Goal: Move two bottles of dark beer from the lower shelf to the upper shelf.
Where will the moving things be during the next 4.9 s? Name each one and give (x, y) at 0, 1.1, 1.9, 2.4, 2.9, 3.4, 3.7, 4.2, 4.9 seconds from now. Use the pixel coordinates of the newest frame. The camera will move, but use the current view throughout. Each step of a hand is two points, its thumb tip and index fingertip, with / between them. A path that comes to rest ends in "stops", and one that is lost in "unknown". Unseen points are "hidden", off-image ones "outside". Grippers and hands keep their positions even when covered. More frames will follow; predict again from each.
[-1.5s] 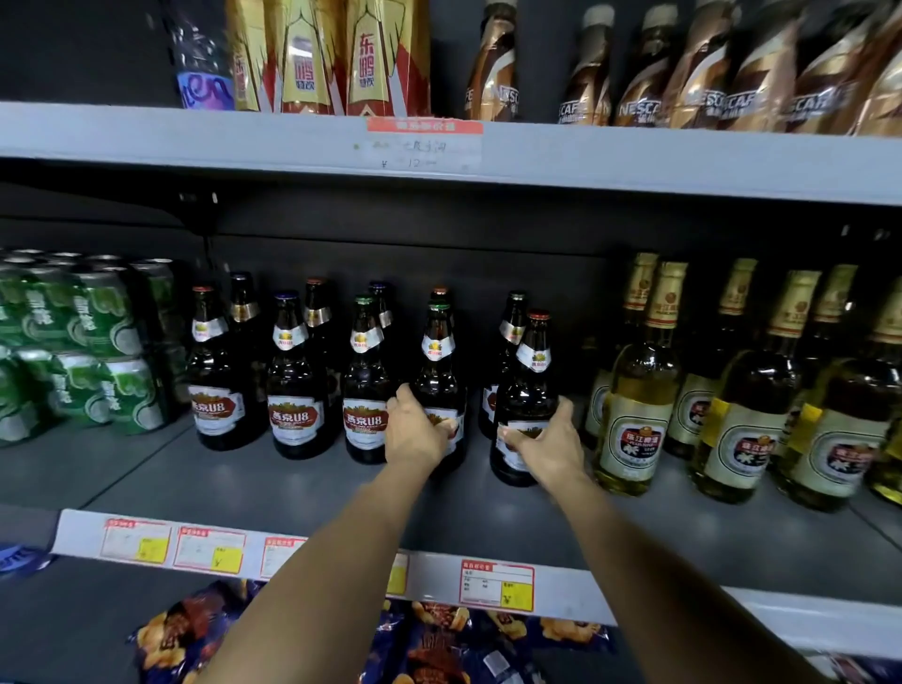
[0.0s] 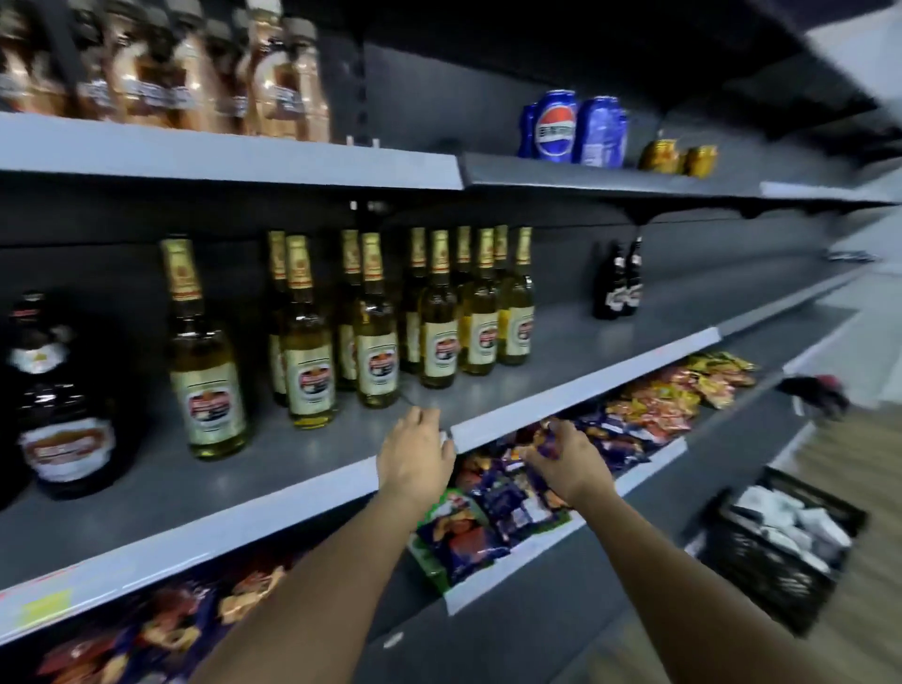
dark beer bottle with orange cap: (612, 285) (612, 285) (608, 283) (616, 287) (638, 299) (586, 402) (458, 461) (146, 443) outside
dark beer bottle with blue cap: (631, 281) (631, 281) (633, 278) (643, 282) (655, 286) (582, 336) (487, 358) (280, 383) (115, 433)
left hand: (453, 430)/(444, 414) (635, 328)/(622, 320) (624, 294)/(588, 288) (631, 296)/(604, 293) (653, 311)/(629, 309) (601, 405)/(570, 414) (484, 461)/(435, 484) (206, 447)/(113, 472) outside
right hand: (527, 450)/(557, 427) (688, 335)/(703, 323) (624, 292)/(637, 276) (633, 293)/(644, 285) (655, 302)/(654, 286) (589, 358)/(582, 330) (486, 385)/(490, 352) (266, 417)/(292, 371) (72, 474)/(152, 414)

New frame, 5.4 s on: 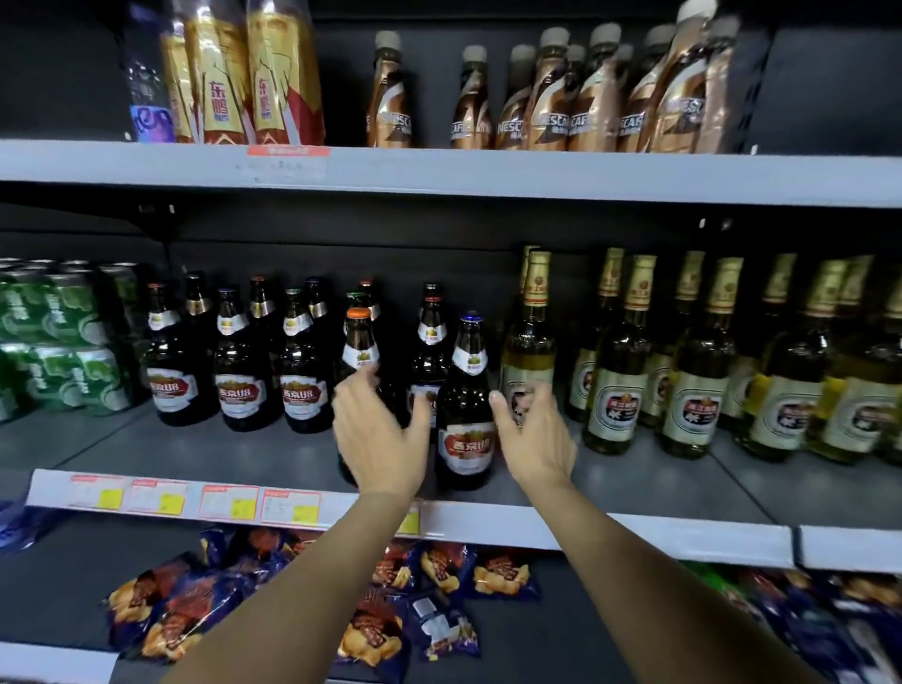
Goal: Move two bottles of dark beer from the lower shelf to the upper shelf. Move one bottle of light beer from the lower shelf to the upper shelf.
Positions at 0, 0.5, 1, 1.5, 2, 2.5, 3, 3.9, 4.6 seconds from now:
light beer bottle with gold foil neck: (528, 360) (528, 360) (528, 360) (532, 352) (789, 377) outside outside outside outside
left hand: (417, 390)/(372, 368) (478, 427)/(420, 383) (559, 432)/(506, 384) (542, 396)/(512, 383) (777, 447)/(726, 421) outside outside outside outside
right hand: (494, 391)/(527, 388) (569, 394)/(577, 395) (529, 360)/(563, 338) (513, 373)/(552, 341) (766, 417)/(813, 374) outside outside outside outside

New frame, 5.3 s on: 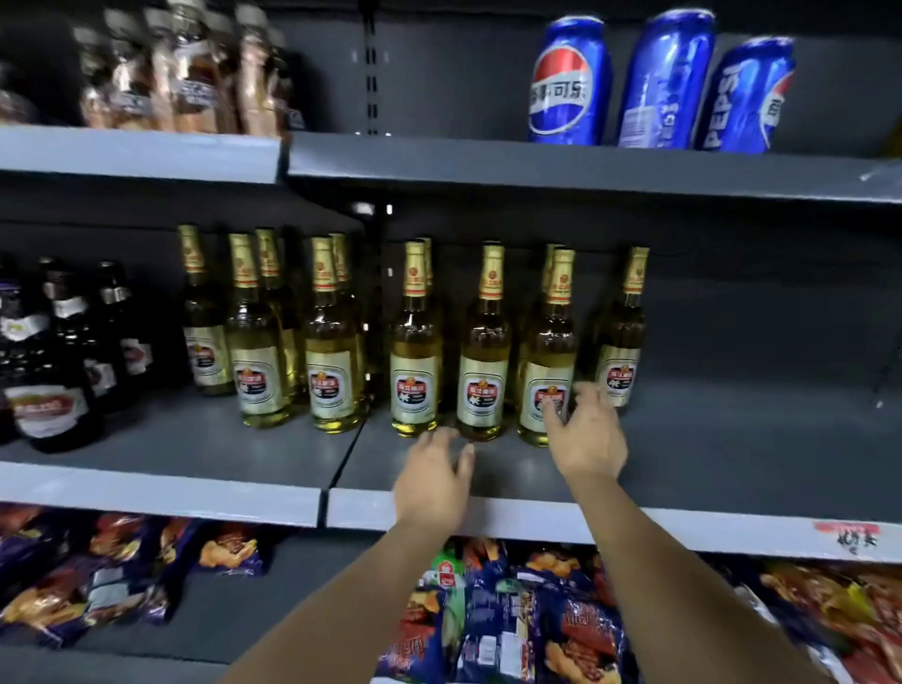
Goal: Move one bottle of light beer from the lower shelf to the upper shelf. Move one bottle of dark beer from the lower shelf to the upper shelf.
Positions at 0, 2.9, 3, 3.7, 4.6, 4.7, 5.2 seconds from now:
light beer bottle with gold foil neck: (204, 319) (415, 387) (496, 393) (643, 353) (641, 351) (649, 354) (640, 364)
right hand: (545, 396)/(571, 392) (389, 404)/(470, 366) (465, 408)/(534, 379) (619, 370)/(662, 349) (611, 365)/(657, 336) (626, 369)/(666, 344) (479, 411)/(494, 389)

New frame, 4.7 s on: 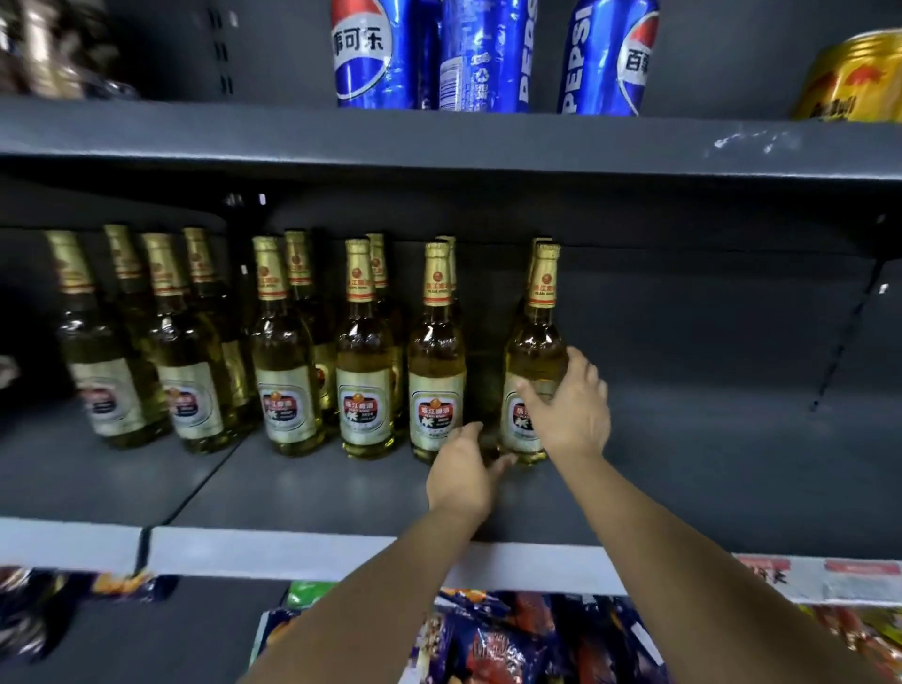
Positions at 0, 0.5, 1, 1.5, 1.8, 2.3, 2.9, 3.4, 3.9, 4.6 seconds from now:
dark beer bottle with blue cap: hidden outside outside outside outside (8, 354) (55, 333) outside stops
light beer bottle with gold foil neck: (534, 362) (510, 376) hidden hidden hidden hidden hidden hidden hidden hidden
left hand: (510, 454)/(477, 420) (275, 478)/(253, 449) outside outside outside (25, 382)/(17, 366) (68, 383)/(55, 356) outside outside outside
right hand: (520, 378)/(569, 348) (330, 434)/(358, 405) outside/(35, 413) outside outside outside/(59, 341) (37, 353)/(92, 338) outside outside outside/(29, 356)

